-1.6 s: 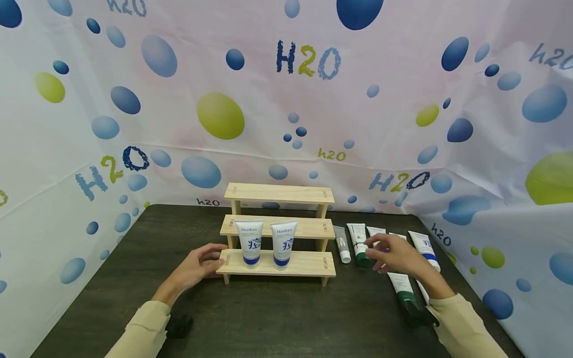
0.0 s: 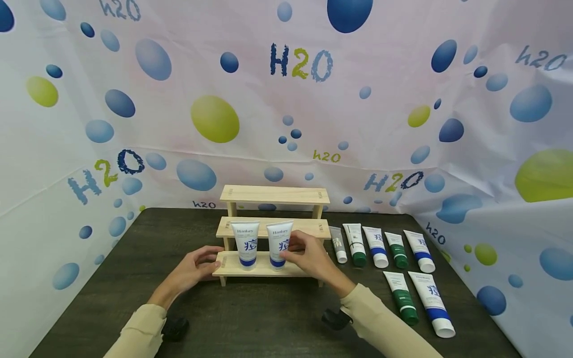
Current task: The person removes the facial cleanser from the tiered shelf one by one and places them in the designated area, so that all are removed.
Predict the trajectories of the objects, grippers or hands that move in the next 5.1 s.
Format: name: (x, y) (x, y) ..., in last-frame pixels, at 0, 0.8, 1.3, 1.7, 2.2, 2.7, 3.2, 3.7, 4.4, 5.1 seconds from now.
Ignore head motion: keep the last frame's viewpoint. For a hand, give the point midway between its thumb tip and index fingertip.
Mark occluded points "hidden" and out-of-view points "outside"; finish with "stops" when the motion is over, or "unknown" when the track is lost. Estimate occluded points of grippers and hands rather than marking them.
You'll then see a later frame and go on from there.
white and blue facial cleanser tube: (278, 246) (306, 245) (338, 245) (362, 261) (375, 283) (380, 296) stops
right hand: (279, 247) (308, 247) (339, 246) (364, 258) (377, 279) (381, 291) (384, 290) (377, 266) (319, 249) (271, 246)

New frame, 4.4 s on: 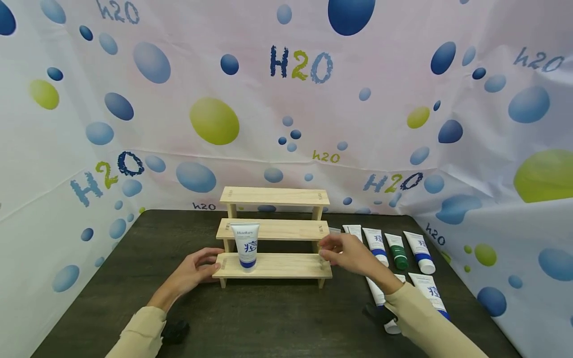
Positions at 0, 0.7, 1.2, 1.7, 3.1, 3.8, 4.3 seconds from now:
white and blue facial cleanser tube: (246, 248) (246, 248) (246, 248) (246, 246) (319, 247) (349, 261) (358, 286)
right hand: (319, 251) (271, 247) (252, 247) (248, 246) (322, 243) (352, 257) (361, 280)

